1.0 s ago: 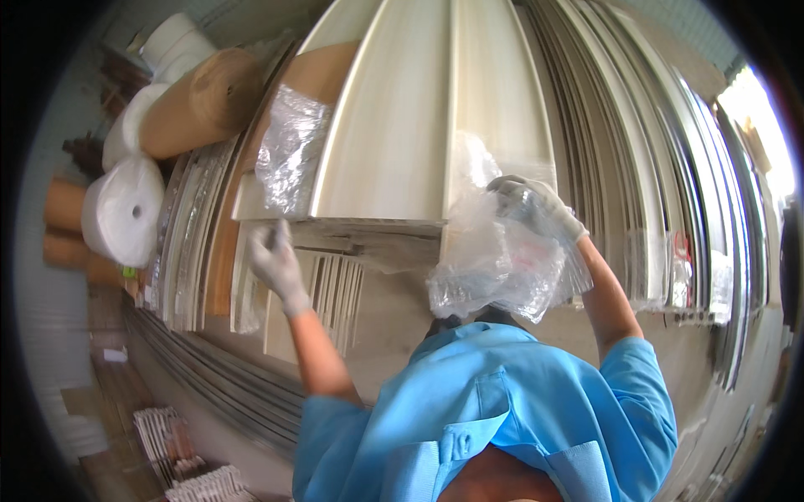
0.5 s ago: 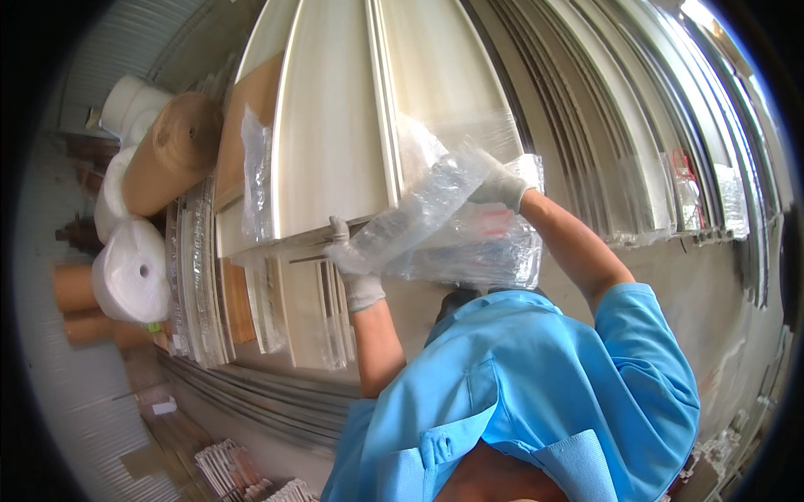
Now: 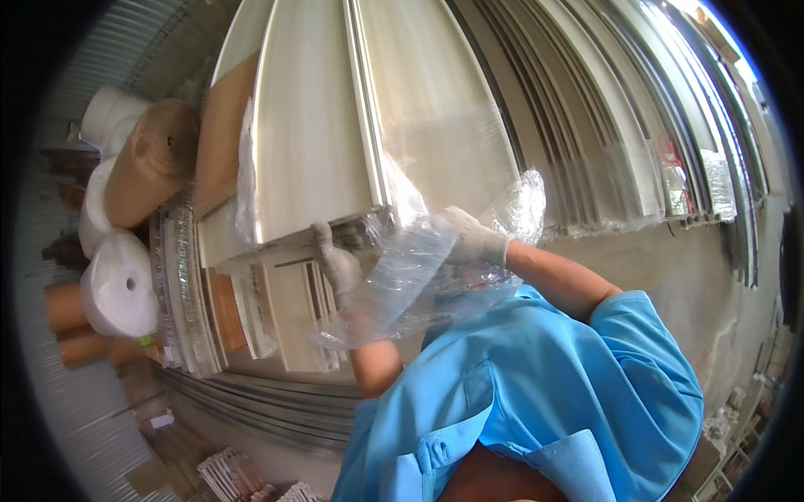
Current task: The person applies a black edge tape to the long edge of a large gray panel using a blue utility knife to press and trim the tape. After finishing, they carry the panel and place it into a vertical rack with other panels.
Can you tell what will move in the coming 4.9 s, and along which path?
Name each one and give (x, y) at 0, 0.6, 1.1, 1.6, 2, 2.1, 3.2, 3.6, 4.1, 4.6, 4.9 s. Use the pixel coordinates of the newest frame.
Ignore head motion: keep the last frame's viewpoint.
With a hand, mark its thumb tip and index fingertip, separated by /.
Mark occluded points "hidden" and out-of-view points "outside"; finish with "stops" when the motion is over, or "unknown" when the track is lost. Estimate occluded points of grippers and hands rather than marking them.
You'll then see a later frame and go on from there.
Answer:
clear plastic wrap: (425, 266) (407, 308) (350, 302) (345, 236) (324, 273) (320, 275) (375, 344) (473, 322) (599, 262) (625, 238) (626, 143)
bundle of long cream panels: (310, 120) (304, 131) (301, 122) (293, 96) (299, 92) (299, 90) (309, 92) stops
left hand: (313, 220)/(332, 213) (391, 256)/(379, 235) (402, 276)/(372, 246) (343, 254)/(338, 230) (317, 293)/(297, 274) (316, 293)/(296, 274) (382, 357)/(376, 350) (465, 333)/(459, 319) (587, 278)/(594, 246) (612, 248)/(616, 223) (622, 164)/(620, 142)
right hand: (421, 249)/(418, 239) (405, 306)/(391, 283) (388, 311)/(375, 291) (351, 170)/(357, 131) (353, 204)/(319, 171) (353, 203)/(309, 179) (520, 345)/(519, 337) (538, 363)/(534, 360) (562, 332)/(555, 325) (579, 327)/(571, 324) (583, 324)/(578, 315)

